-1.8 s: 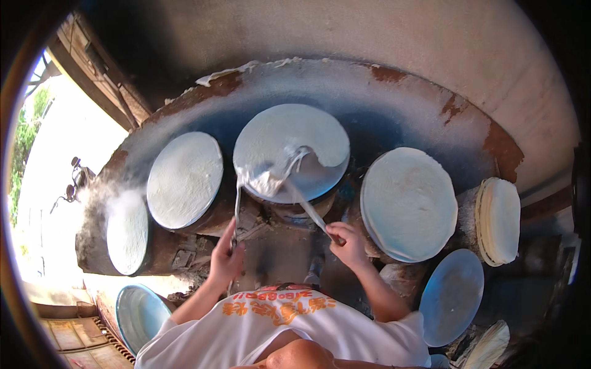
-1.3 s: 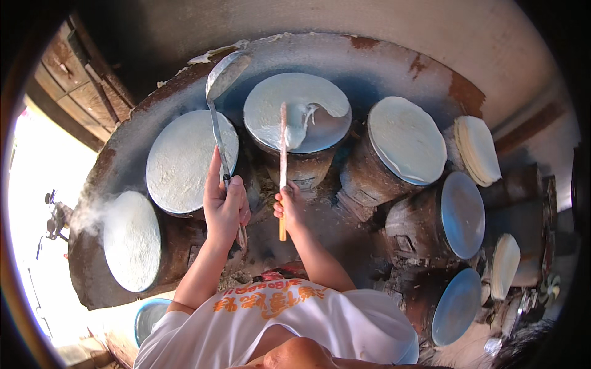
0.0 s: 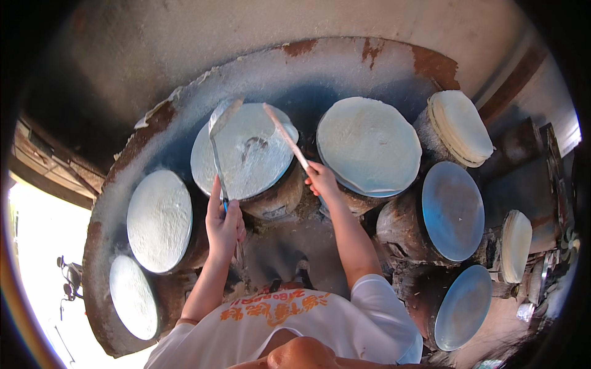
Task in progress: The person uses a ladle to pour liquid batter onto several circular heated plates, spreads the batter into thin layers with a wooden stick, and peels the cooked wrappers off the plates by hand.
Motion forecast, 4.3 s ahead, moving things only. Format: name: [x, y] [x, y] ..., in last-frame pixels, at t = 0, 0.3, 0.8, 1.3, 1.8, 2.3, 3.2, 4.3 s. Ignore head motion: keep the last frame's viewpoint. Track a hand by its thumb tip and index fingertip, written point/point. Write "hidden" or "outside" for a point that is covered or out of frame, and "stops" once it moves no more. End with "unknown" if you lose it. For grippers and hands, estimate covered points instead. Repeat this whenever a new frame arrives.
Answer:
metal ladle: [216, 157] [239, 140] [214, 154] [232, 184] [152, 243] outside [196, 368] outside
flat wooden spreading stick: [289, 140] [292, 157] [281, 147] [267, 198] [269, 181] [191, 357] [207, 368] outside
left hand: [235, 204]/[219, 178] [247, 173]/[236, 152] [211, 158]/[209, 163] [239, 180]/[238, 187] [160, 274]/[168, 296] outside outside outside
right hand: [307, 172]/[307, 164] [307, 183]/[307, 173] [302, 175]/[299, 165] [281, 216]/[279, 208] [297, 220]/[294, 211] [212, 351]/[211, 349] outside/[221, 368] outside

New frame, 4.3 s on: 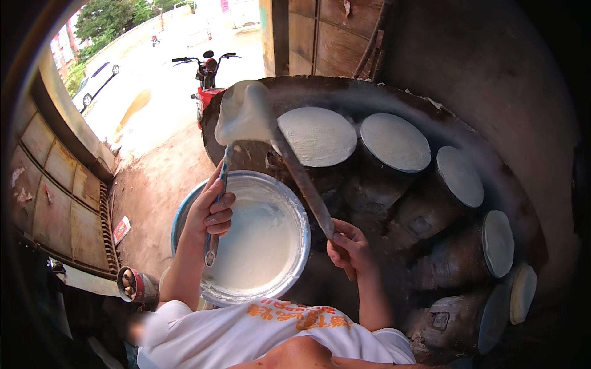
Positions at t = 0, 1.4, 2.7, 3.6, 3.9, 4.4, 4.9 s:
metal ladle: [227, 161] [498, 341] [506, 314] [510, 295] [506, 292] [503, 302] [491, 307]
flat wooden spreading stick: [309, 192] [465, 360] [493, 340] [502, 321] [495, 344] [502, 334] [502, 312]
left hand: [219, 182]/[226, 169] [499, 336]/[496, 335] [501, 310]/[506, 315] [502, 294]/[508, 293] [495, 294]/[503, 291] [493, 302]/[501, 300] [483, 306]/[487, 303]
right hand: [331, 235]/[319, 222] [454, 354]/[457, 358] [477, 340]/[481, 341] [491, 326]/[493, 325] [476, 353]/[481, 349] [485, 350]/[490, 345] [488, 339]/[493, 333]

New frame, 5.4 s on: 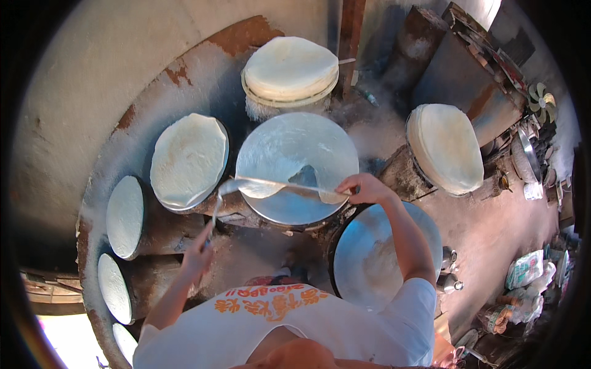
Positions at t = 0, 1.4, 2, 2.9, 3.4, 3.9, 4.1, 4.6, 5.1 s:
metal ladle: [216, 211] [130, 230] [115, 272] [256, 181] [267, 170] [249, 188] [251, 184] [401, 298] [426, 251]
flat wooden spreading stick: [294, 185] [274, 218] [313, 223] [321, 210] [316, 219] [324, 201] [268, 248] [394, 311] [416, 289]
left hand: [217, 244]/[215, 224] [118, 253]/[135, 234] [96, 300]/[126, 278] [257, 182]/[246, 194] [269, 177]/[266, 178] [243, 185]/[228, 198] [247, 193]/[225, 210] [399, 294]/[390, 298] [415, 268]/[424, 254]
right hand: [346, 197]/[336, 189] [264, 233]/[269, 227] [306, 251]/[310, 241] [319, 251]/[326, 238] [314, 261]/[321, 250] [301, 246]/[309, 237] [278, 281]/[284, 270] [356, 319]/[367, 317] [380, 311]/[391, 306]

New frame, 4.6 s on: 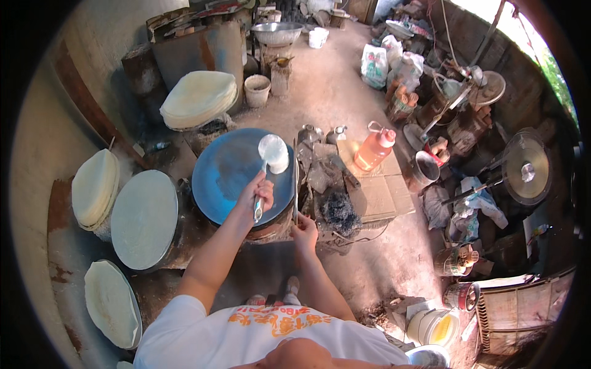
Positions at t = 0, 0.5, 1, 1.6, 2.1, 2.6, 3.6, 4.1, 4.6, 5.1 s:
metal ladle: [263, 172] [248, 143] [217, 161] [199, 182] [203, 208] [219, 223] [244, 238] [231, 242] [239, 256] [191, 264]
flat wooden spreading stick: [295, 186] [277, 160] [278, 163] [248, 153] [253, 155] [247, 159] [253, 192] [269, 178] [288, 218] [247, 240]
left hand: [260, 172]/[258, 181] [256, 156]/[253, 146] [225, 173]/[217, 162] [214, 194]/[201, 186] [224, 215]/[206, 209] [237, 233]/[218, 226] [268, 266]/[251, 254] [252, 259]/[232, 252] [260, 277]/[240, 264] [195, 276]/[196, 289]
right hand: [290, 224]/[294, 214] [287, 198]/[286, 187] [286, 201]/[283, 191] [269, 181]/[262, 173] [282, 171]/[272, 167] [279, 170]/[269, 168] [291, 173]/[282, 172] [307, 176]/[296, 174] [332, 219]/[323, 216] [259, 264]/[257, 257]

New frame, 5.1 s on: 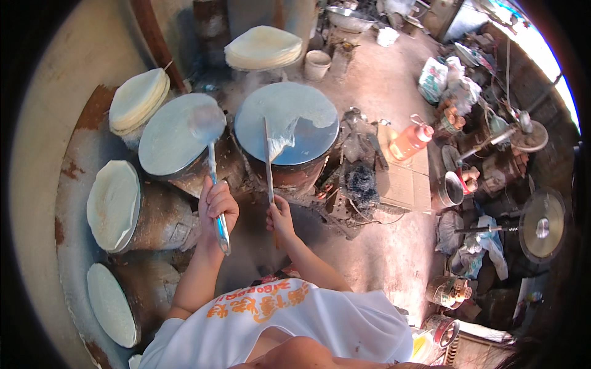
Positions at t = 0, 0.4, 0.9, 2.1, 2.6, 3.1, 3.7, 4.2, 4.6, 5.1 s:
metal ladle: [212, 164] [212, 164] [260, 138] [285, 128] [280, 140] [288, 156] [236, 127] outside hidden hidden
flat wooden spreading stick: [270, 177] [310, 169] [337, 146] [318, 136] [316, 147] [318, 160] [309, 130] [192, 271] [165, 293] [98, 157]
left hand: [210, 179]/[207, 188] [212, 190]/[212, 209] [258, 171]/[263, 154] [290, 142]/[283, 131] [283, 144]/[281, 140] [287, 155]/[284, 167] [235, 138]/[237, 149] outside outside outside
right hand: [272, 204]/[273, 197] [303, 192]/[304, 186] [342, 172]/[338, 166] [339, 168]/[336, 157] [347, 175]/[342, 164] [334, 182]/[332, 174] [337, 163]/[334, 154] [240, 246]/[226, 244] [201, 275]/[195, 269] [127, 165]/[128, 157]

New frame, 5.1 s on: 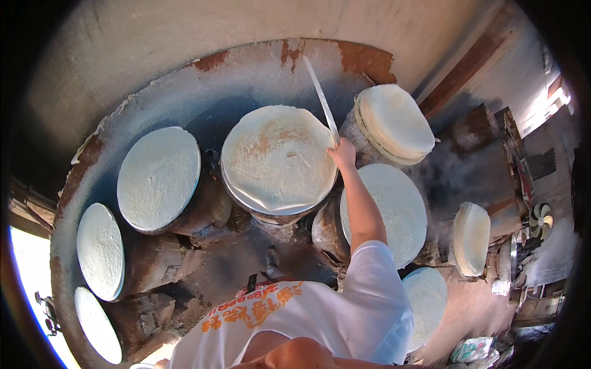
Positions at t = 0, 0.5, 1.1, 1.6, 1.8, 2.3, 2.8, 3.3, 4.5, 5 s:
flat wooden spreading stick: [323, 101] [323, 72] [434, 66] [448, 129] [445, 127] [273, 216] [283, 230] outside outside hidden
round cooked wrapper: [280, 158] [280, 148] [365, 104] [397, 114] [394, 119] [390, 120] [390, 120] [390, 120] [390, 120] hidden
left hand: [145, 337]/[147, 335] [91, 267]/[90, 264] [348, 65]/[341, 67] [370, 113]/[380, 111] [344, 128]/[357, 122] [206, 327]/[196, 321] outside outside outside unknown
right hand: [328, 150]/[337, 148] [330, 136]/[341, 137] [429, 115]/[434, 118] [428, 143]/[427, 142] [424, 144]/[423, 142] [335, 239]/[328, 227] [298, 229]/[302, 230] [165, 363]/[161, 364] outside outside

